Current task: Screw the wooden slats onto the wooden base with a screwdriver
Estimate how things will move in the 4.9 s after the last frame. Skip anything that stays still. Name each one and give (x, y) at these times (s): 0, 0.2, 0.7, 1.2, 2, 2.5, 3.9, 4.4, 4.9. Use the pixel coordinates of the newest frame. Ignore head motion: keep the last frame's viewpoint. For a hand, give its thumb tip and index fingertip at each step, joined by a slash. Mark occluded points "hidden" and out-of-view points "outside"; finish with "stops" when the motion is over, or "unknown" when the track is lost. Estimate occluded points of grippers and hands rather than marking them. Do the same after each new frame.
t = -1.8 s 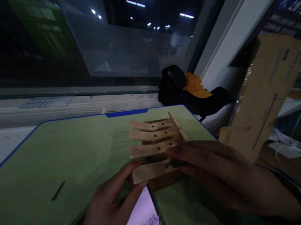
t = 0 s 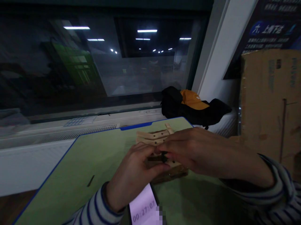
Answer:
left hand: (166, 166)/(165, 156) (167, 161)/(167, 160) (168, 163)/(165, 167) (166, 162)/(171, 163) (166, 163)/(170, 164) (167, 164)/(172, 166) (168, 164)/(170, 166) (168, 163)/(168, 164) (165, 163)/(170, 167)
right hand: (168, 158)/(160, 157) (170, 158)/(162, 159) (167, 158)/(165, 157) (169, 157)/(165, 158) (168, 159)/(167, 164) (170, 163)/(164, 166) (170, 158)/(158, 156) (167, 158)/(164, 156) (172, 157)/(167, 160)

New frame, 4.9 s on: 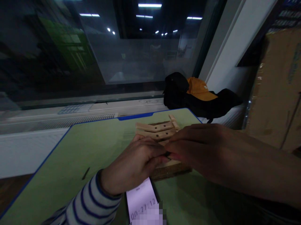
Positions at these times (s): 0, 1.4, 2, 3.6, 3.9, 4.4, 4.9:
left hand: (169, 160)/(173, 164) (172, 161)/(171, 163) (169, 160)/(168, 163) (169, 159)/(176, 158) (167, 159)/(170, 163) (171, 161)/(174, 161) (169, 159)/(168, 162)
right hand: (180, 156)/(172, 159) (175, 160)/(168, 161) (172, 159)/(171, 158) (176, 155)/(172, 160) (180, 152)/(179, 165) unknown

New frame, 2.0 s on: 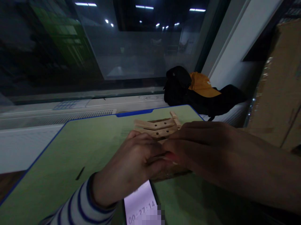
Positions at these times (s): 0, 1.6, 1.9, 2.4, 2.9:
left hand: (171, 161)/(169, 163) (170, 160)/(179, 159) (168, 160)/(172, 164) (173, 162)/(177, 163) (170, 160)/(170, 163)
right hand: (175, 161)/(173, 161) (180, 157)/(175, 163) (184, 154)/(183, 169) unknown

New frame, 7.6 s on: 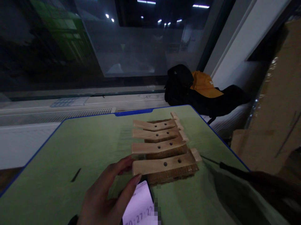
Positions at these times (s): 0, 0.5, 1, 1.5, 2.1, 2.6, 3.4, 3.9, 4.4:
black screwdriver: hidden hidden (179, 145) (179, 145) (178, 146) (176, 147) (173, 150) (170, 154) (171, 153)
wooden slat with two holes: (164, 164) (169, 170) (169, 170) (169, 170) (169, 170) (169, 170) hidden hidden hidden
left hand: (134, 176)/(132, 161) (169, 155)/(177, 146) (174, 155)/(183, 159) (173, 155)/(188, 157) (173, 154)/(187, 157) (176, 158)/(183, 160) (177, 159)/(176, 163) (177, 162)/(176, 167) (173, 160)/(173, 167)

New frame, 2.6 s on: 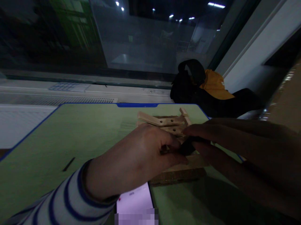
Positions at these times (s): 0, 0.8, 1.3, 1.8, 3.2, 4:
black screwdriver: (189, 146) (185, 149) (182, 154) (185, 153) (180, 155) (185, 154)
left hand: (185, 159)/(194, 162) (187, 160)/(184, 164) (189, 164)/(186, 170) (182, 161)/(182, 169) (176, 162)/(184, 174) (175, 164)/(178, 183)
right hand: (204, 151)/(187, 134) (206, 155)/(184, 142) (222, 169)/(194, 164) (214, 164)/(182, 144) unknown

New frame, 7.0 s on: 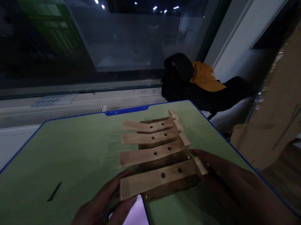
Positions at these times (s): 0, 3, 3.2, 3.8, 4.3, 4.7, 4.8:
black screw: (55, 191) (55, 191) (55, 191) (70, 181) (86, 171) hidden hidden
wooden slat with two holes: (161, 177) (157, 184) (157, 180) (158, 184) (157, 181) hidden hidden
right hand: (205, 175)/(194, 156) (174, 194)/(170, 175) (175, 187)/(172, 168) (174, 194)/(165, 189) (174, 196)/(164, 193) (180, 222)/(171, 204) outside/(172, 209)

